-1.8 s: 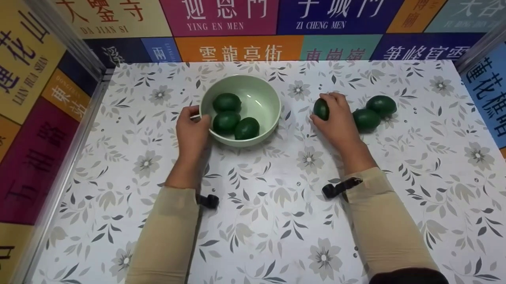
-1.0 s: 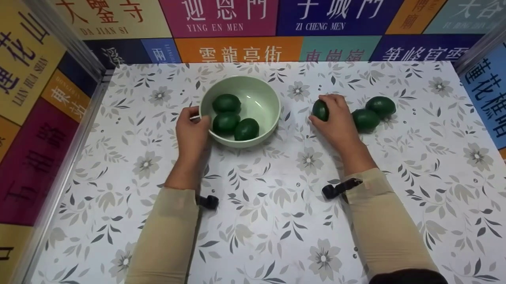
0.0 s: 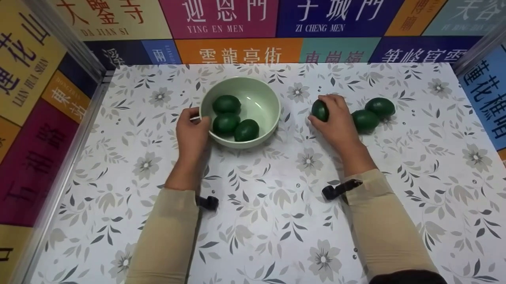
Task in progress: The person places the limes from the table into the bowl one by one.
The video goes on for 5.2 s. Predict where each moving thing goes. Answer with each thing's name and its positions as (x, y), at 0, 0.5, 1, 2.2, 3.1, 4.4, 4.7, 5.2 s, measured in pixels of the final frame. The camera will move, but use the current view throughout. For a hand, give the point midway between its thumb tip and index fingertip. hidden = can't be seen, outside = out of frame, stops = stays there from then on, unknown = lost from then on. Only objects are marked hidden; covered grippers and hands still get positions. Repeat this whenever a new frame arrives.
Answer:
dark green lime: (321, 110) (321, 109) (320, 108) (313, 104) (287, 103) (266, 113) (262, 116) (261, 118)
right hand: (319, 104) (318, 103) (317, 101) (310, 97) (284, 97) (262, 108) (259, 110) (258, 111)

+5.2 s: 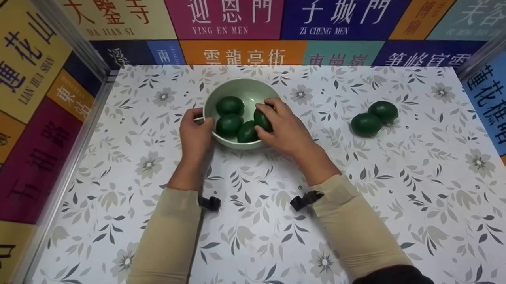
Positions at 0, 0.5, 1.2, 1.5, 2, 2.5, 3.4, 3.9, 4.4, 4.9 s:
right hand: (261, 113) (260, 115) (257, 122) (257, 124) (257, 123) (257, 122) (264, 122) (272, 118) (282, 113) (290, 108)

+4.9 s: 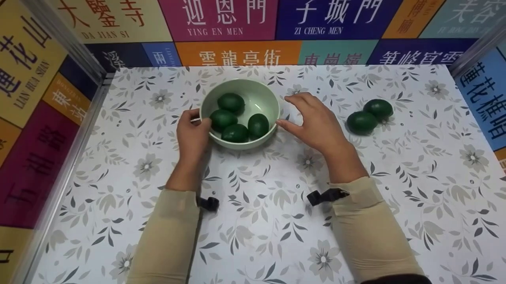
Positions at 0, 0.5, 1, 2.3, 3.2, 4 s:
dark green lime: (361, 122) (361, 122) (361, 122) hidden (355, 120) (350, 119)
right hand: (286, 108) (299, 101) (318, 96) (346, 100) (349, 110) (349, 112)

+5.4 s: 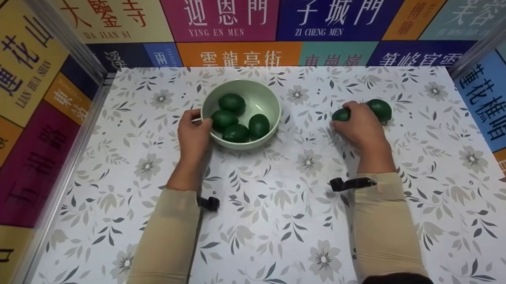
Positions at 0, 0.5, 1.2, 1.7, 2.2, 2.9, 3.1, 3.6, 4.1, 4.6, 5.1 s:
dark green lime: (344, 117) (340, 116) (333, 114) (331, 111) (325, 108) (310, 102) (303, 100) (289, 98) (278, 97) (270, 98) (260, 102)
right hand: (341, 111) (338, 110) (330, 108) (330, 104) (323, 100) (308, 95) (301, 93) (287, 90) (276, 90) (267, 92) (258, 97)

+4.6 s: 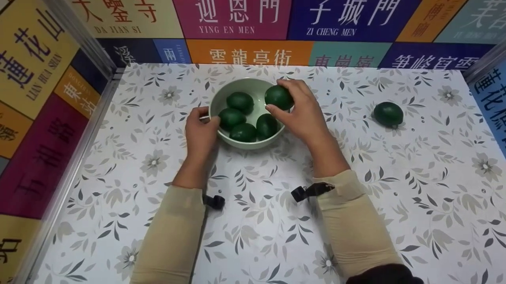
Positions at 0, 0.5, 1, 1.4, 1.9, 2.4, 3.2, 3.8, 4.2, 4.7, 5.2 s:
dark green lime: (279, 98) (269, 101) (261, 104) (260, 106) stops
right hand: (276, 91) (267, 96) (260, 100) (258, 102) (257, 104) (258, 109) (261, 107) (262, 108) (263, 109) (267, 109) (275, 109)

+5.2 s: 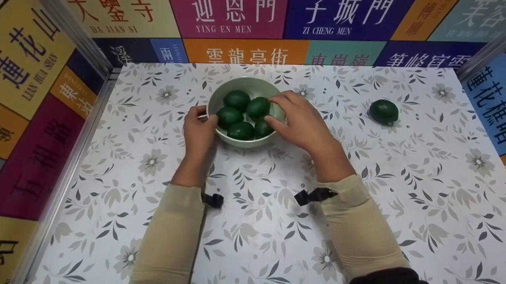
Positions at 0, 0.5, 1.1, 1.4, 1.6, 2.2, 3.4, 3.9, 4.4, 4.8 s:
right hand: (272, 107) (282, 101) (315, 91) (336, 86) (345, 85) (362, 85) (379, 94) (379, 98) stops

